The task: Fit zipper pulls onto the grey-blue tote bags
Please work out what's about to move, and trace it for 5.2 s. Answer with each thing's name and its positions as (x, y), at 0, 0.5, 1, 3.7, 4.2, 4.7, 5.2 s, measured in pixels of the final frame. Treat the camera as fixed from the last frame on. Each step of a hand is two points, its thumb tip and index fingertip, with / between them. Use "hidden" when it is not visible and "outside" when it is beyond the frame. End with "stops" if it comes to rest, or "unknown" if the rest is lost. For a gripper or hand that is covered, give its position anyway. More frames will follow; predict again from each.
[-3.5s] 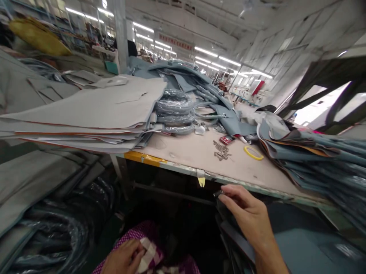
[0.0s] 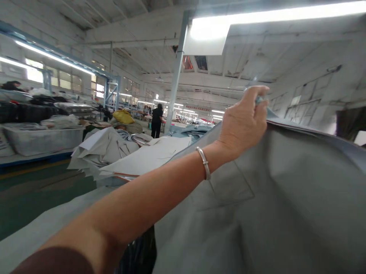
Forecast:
grey-blue tote bag panel with handle: (269, 205) outside hidden hidden outside outside outside
grey-blue tote bag panel with handle: (49, 225) (49, 225) (49, 225) (58, 232) (68, 267) outside outside

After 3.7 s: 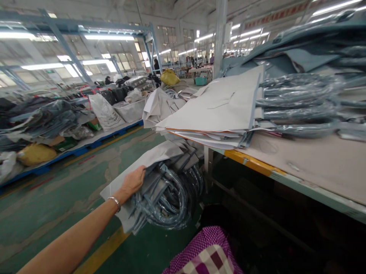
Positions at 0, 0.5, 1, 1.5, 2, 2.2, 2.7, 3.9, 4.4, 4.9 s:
grey-blue tote bag panel with handle: (140, 167) (141, 197) outside outside (212, 260) (209, 245) outside (342, 254) (327, 253) (333, 256)

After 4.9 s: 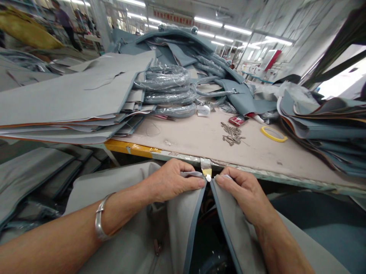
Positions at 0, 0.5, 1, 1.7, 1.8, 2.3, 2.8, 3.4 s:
grey-blue tote bag panel with handle: (263, 244) (263, 243) (260, 238) (257, 233) (257, 233) (250, 224) (251, 230) outside
grey-blue tote bag panel with handle: (134, 236) (139, 232) (142, 226) (148, 223) (148, 223) (153, 214) (151, 220) (140, 266)
metal zipper pull: (208, 178) (208, 178) (208, 178) (208, 178) (208, 178) (208, 178) (208, 178) (207, 193)
left hand: (208, 183)/(193, 189) (209, 182)/(194, 186) (209, 180)/(194, 184) (213, 173)/(203, 179) (212, 172)/(205, 177) (209, 174)/(200, 182) (206, 169)/(200, 178) (214, 182)/(207, 182)
right hand: (216, 175)/(224, 189) (215, 172)/(222, 185) (216, 171)/(221, 184) (217, 168)/(218, 180) (217, 166)/(217, 179) (217, 170)/(219, 180) (218, 170)/(220, 181) (218, 170)/(225, 182)

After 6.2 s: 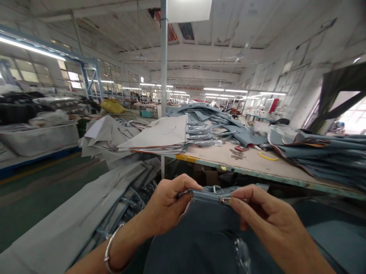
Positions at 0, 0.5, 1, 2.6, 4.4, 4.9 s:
grey-blue tote bag panel with handle: (240, 189) (253, 192) (264, 195) (207, 180) hidden hidden
grey-blue tote bag panel with handle: (209, 240) (224, 236) (238, 232) (235, 211) hidden hidden
metal zipper pull: (225, 200) (277, 189) (255, 206) (240, 184) hidden hidden
right hand: (232, 199)/(229, 206) (276, 189)/(277, 196) (262, 212)/(258, 214) (244, 190)/(238, 192) unknown

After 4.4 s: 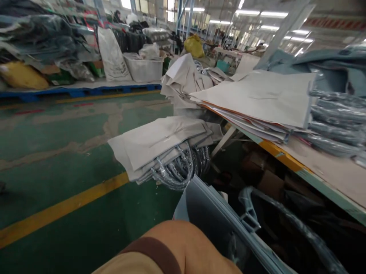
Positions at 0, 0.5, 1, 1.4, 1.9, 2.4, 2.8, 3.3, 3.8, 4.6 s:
grey-blue tote bag panel with handle: hidden hidden (242, 228) (291, 256) (287, 236) (283, 225) (281, 221) outside hidden hidden
grey-blue tote bag panel with handle: hidden hidden (202, 223) (267, 259) (269, 239) (270, 229) (269, 225) outside hidden hidden

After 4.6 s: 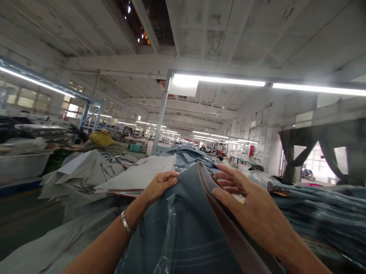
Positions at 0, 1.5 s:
grey-blue tote bag panel with handle: (234, 236) (210, 222)
grey-blue tote bag panel with handle: (180, 232) (191, 264)
left hand: (179, 181)/(181, 180) (196, 243)/(185, 208)
right hand: (215, 186)/(215, 166) (208, 215)/(203, 215)

